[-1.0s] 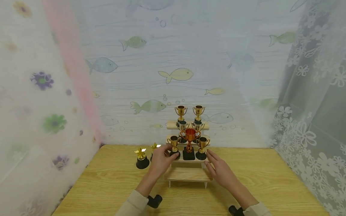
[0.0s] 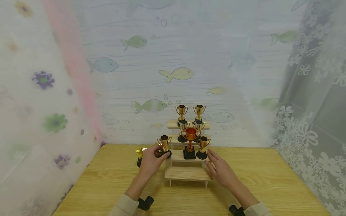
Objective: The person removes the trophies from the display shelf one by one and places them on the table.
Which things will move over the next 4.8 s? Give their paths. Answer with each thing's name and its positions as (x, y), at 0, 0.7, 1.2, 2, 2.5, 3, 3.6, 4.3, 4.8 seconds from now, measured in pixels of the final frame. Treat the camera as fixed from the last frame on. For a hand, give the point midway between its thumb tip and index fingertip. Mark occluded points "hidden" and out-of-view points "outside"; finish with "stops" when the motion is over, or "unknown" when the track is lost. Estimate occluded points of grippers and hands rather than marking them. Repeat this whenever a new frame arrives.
small gold cup trophy: (165, 146) (158, 149) (157, 152) (157, 158) (157, 160) stops
left hand: (166, 150) (159, 153) (158, 157) (157, 162) (157, 164) (157, 165) (156, 165) (153, 164) (159, 162)

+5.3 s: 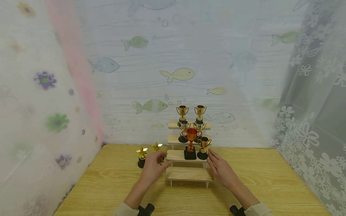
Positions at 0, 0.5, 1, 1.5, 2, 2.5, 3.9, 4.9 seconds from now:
red-orange cup trophy: (191, 144) (191, 144) (191, 144) (191, 144) (191, 144) (190, 144) (183, 146) (175, 149)
left hand: (169, 158) (180, 155) (187, 151) (191, 150) (192, 149) (192, 149) (185, 151) (176, 154)

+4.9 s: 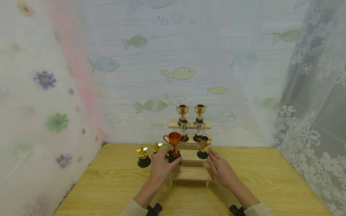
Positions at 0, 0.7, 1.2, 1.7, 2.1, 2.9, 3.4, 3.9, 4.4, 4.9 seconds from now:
red-orange cup trophy: (175, 148) (168, 150) (163, 152) (156, 154) (151, 155) (146, 158) (145, 159) (145, 161) stops
left hand: (176, 153) (169, 156) (166, 158) (160, 160) (154, 160) (150, 162) (148, 164) (146, 167) stops

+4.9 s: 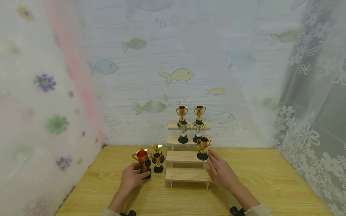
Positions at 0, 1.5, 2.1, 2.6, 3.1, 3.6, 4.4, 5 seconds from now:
left hand: (144, 169) (164, 165) (177, 159) (188, 156) (197, 151) (202, 149) stops

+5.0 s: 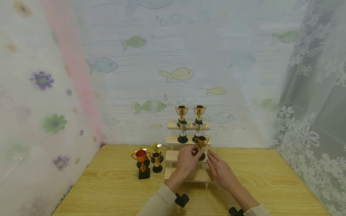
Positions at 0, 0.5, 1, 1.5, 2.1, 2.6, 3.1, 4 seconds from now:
small gold cup trophy: (201, 148) (196, 148) (191, 149) (186, 149) (178, 150) (174, 152) (169, 155) (155, 163)
left hand: (200, 149) (196, 150) (191, 151) (187, 152) (179, 153) (175, 154) (169, 157) (156, 166)

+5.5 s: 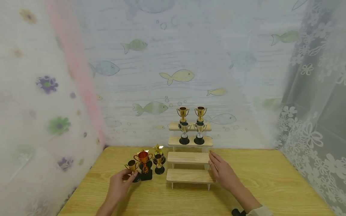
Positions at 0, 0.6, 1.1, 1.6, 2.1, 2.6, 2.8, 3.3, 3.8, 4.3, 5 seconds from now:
left hand: (135, 172) (131, 171) (131, 172) (129, 174) (130, 178) (142, 178) (149, 176) (165, 164) (174, 155) (178, 143) (183, 138)

